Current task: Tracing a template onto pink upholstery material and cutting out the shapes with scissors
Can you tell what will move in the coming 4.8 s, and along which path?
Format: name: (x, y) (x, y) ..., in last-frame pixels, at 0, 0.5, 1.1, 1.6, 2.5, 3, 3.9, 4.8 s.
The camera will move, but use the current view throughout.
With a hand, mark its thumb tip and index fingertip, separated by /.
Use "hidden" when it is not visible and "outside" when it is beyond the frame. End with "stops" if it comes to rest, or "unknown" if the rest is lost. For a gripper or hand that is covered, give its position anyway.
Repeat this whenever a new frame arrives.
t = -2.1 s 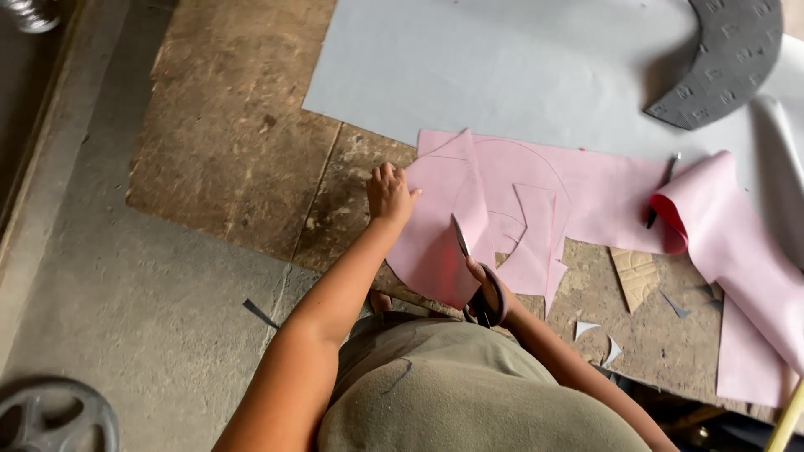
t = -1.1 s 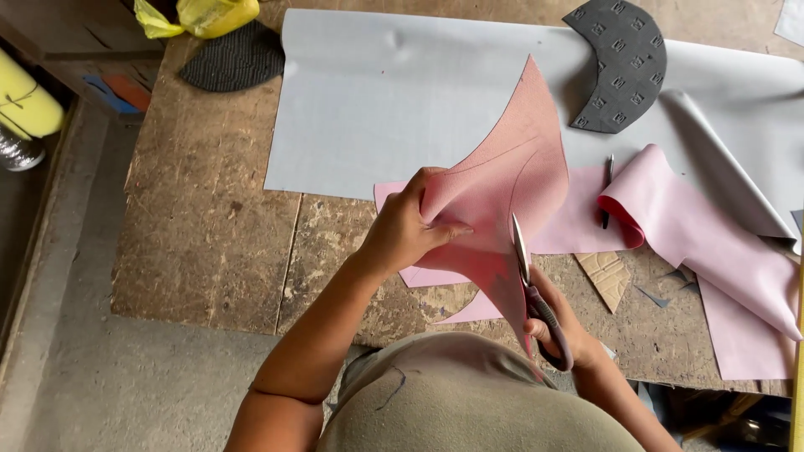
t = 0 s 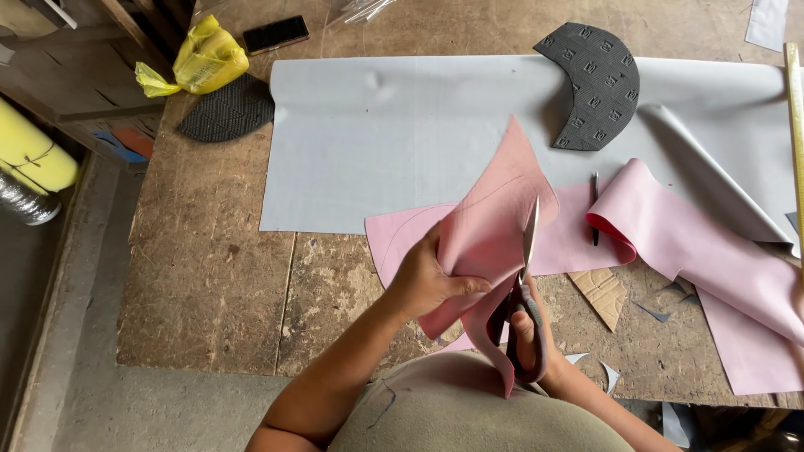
large metal scissors: (524, 286) (544, 282) (606, 283) (529, 314) (520, 324) (515, 320) (512, 312) (518, 315)
pink crescent piece: (487, 232) (500, 250) (478, 267) (429, 293) (414, 238) (430, 253) (433, 275) (442, 289)
left hand: (490, 288)/(470, 224) (507, 320)/(490, 258) (418, 271)/(427, 260) (421, 266)/(431, 267) (411, 233)/(384, 222) (434, 253)/(411, 233) (451, 277)/(436, 244) (459, 294)/(449, 259)
right hand: (518, 315)/(498, 268) (528, 290)/(515, 257) (541, 280)/(564, 261) (473, 322)/(507, 289) (513, 351)/(495, 310) (505, 347)/(496, 318) (498, 342)/(498, 301) (502, 333)/(503, 322)

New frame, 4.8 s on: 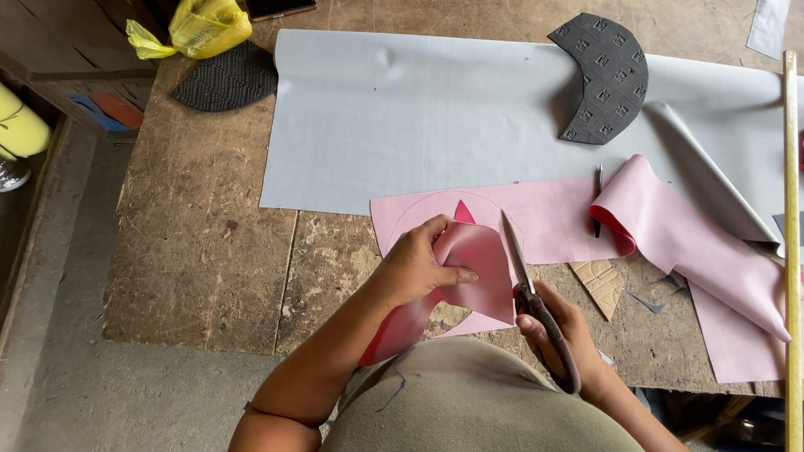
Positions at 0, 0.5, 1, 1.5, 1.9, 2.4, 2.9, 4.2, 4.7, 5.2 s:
large metal scissors: (533, 301) (564, 312) (588, 360) (549, 353) (527, 325) (528, 316) (531, 307) (523, 252) (512, 260) (518, 328)
pink crescent piece: (452, 274) (384, 143) stops
dark pink leaf-shaped offcut: (464, 213) (464, 213) (530, 333) (542, 349) stops
small pink triangular scrap: hidden (463, 269) (485, 286) (557, 307) stops
curved pink scrap: (477, 324) (477, 324) (540, 283) (484, 346) stops
left hand: (475, 278)/(465, 243) (426, 209)/(413, 182) (531, 343)/(546, 307) (507, 329)/(514, 308) (504, 298)/(513, 290) (510, 283)/(506, 289) (513, 287)/(508, 295) (487, 307)/(486, 309) (448, 321)/(443, 326) (459, 320)/(470, 299)
right hand: (517, 318)/(515, 308) (547, 317)/(548, 308) (568, 354)/(571, 354) (548, 338)/(529, 356) (527, 308)/(510, 328) (520, 294)/(512, 316) (522, 285)/(516, 308) (508, 232)/(510, 258) (497, 255)/(501, 267) (500, 319)/(505, 335)

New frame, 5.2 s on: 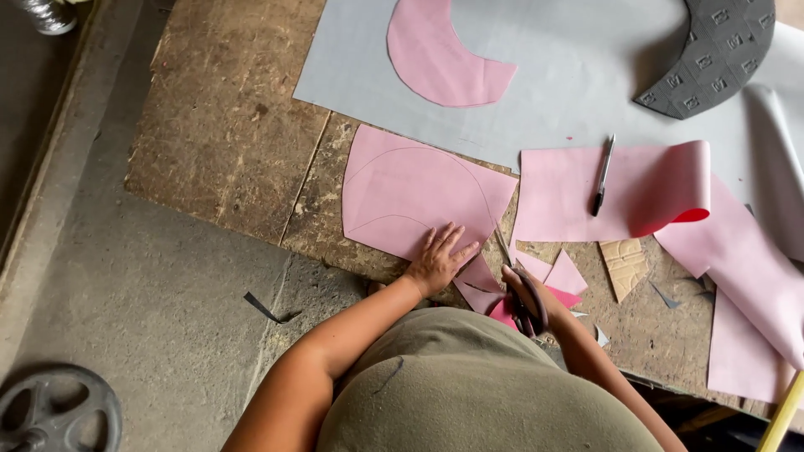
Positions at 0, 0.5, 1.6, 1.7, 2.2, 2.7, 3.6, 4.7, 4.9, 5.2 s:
large metal scissors: (518, 281) (507, 271) (508, 261) (507, 261) (503, 251) (484, 258) (492, 252) (504, 242) (508, 237) (509, 231)
pink crescent piece: (421, 195) (424, 195) (418, 209) (418, 210) (421, 208) (405, 203) (427, 202) (431, 210) (430, 211) (426, 219)
left hand: (461, 261)/(478, 242) (460, 267)/(480, 252) (449, 294)/(458, 290) (449, 291)/(456, 291) (433, 292)/(434, 294) (463, 259)/(452, 229) (449, 260)/(453, 249) (440, 267)/(457, 261) (434, 273)/(455, 266) (431, 281)/(452, 275)
right hand: (502, 268)/(502, 285) (496, 258)/(497, 276) (490, 251)/(497, 266) (490, 249)/(495, 265) (483, 241)/(492, 259) (472, 245)/(472, 263) (483, 234)/(484, 254) (491, 224)/(494, 245) (491, 225)/(497, 245) (490, 225)/(500, 242)

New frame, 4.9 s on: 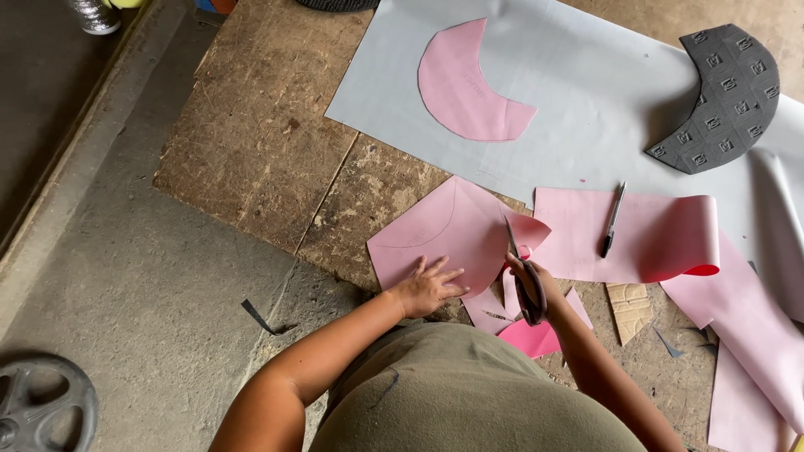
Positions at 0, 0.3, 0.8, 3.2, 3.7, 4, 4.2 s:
large metal scissors: (521, 269) (523, 263) (525, 261) hidden hidden hidden (469, 276)
pink crescent piece: (446, 236) (441, 244) (439, 255) (426, 192) (380, 206) (393, 197) (393, 193)
left hand: (445, 297)/(466, 293) (441, 305)/(462, 301) (443, 314)/(461, 311) (374, 188)/(380, 175) (360, 251)/(343, 221) (399, 252)/(397, 242) (417, 251)/(405, 237)

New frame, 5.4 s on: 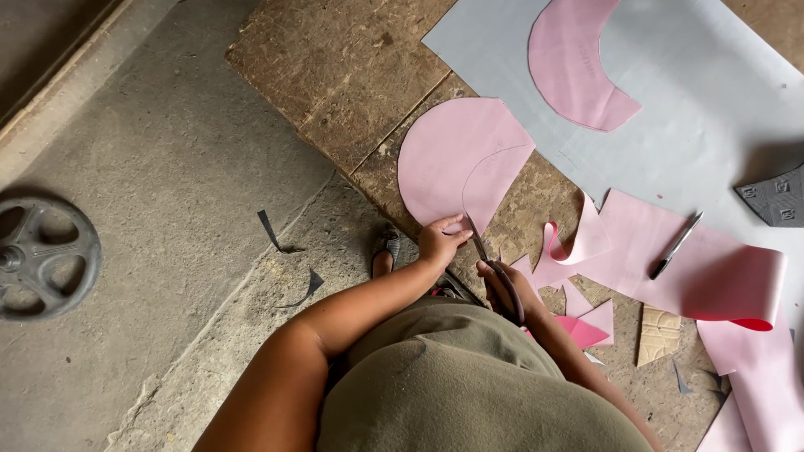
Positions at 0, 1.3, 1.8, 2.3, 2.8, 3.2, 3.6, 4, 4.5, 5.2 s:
large metal scissors: (490, 266) (494, 247) (499, 246) (509, 248) (507, 243) (505, 246) (501, 248) (512, 244) (594, 238) (649, 231)
pink crescent piece: (459, 163) (474, 174) (481, 185) (487, 191) (487, 195) (481, 196) (477, 193) (490, 180) (550, 164) (627, 146)
left hand: (473, 232)/(462, 214) (460, 236)/(455, 209) (472, 248)/(469, 224) (475, 201)/(459, 178) (467, 180)/(461, 129) (462, 180)/(454, 140) (457, 178)/(450, 143) (470, 168)/(464, 129) (525, 133)/(539, 132) (596, 141)/(598, 122)
right hand: (478, 260)/(482, 282) (485, 237)/(479, 260) (496, 228)/(486, 260) (503, 231)/(492, 264) (498, 232)/(488, 253) (496, 235)/(487, 249) (494, 237)/(489, 248) (504, 238)/(497, 246) (597, 244)/(561, 244) (664, 234)/(605, 253)

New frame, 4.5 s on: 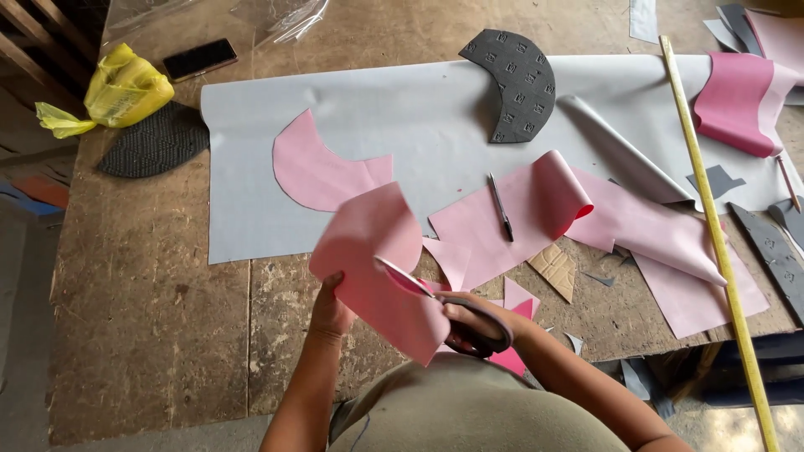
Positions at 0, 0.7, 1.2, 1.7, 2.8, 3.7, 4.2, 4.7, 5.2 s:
large metal scissors: (440, 301) (452, 282) (463, 294) (467, 300) (443, 280) (400, 259) (384, 188) (352, 197) (357, 196)
pink crescent piece: (377, 264) (394, 228) (405, 233) (416, 245) (407, 251) (363, 281) (275, 326) (211, 391) (271, 382)
left hand: (338, 267)/(349, 251) (372, 248)/(364, 231) (383, 269)/(354, 221) (392, 278)/(363, 226) (418, 307)/(408, 284) (369, 343)/(370, 304) (277, 361)/(270, 322) (231, 405)/(207, 383) (270, 399)/(208, 379)
right hand: (443, 309)/(430, 323) (457, 284)/(450, 316) (467, 325)/(449, 292) (466, 329)/(456, 310) (434, 305)/(411, 276) (392, 278)/(385, 271) (371, 178)/(374, 183) (328, 171)/(328, 172) (353, 209)/(351, 189)

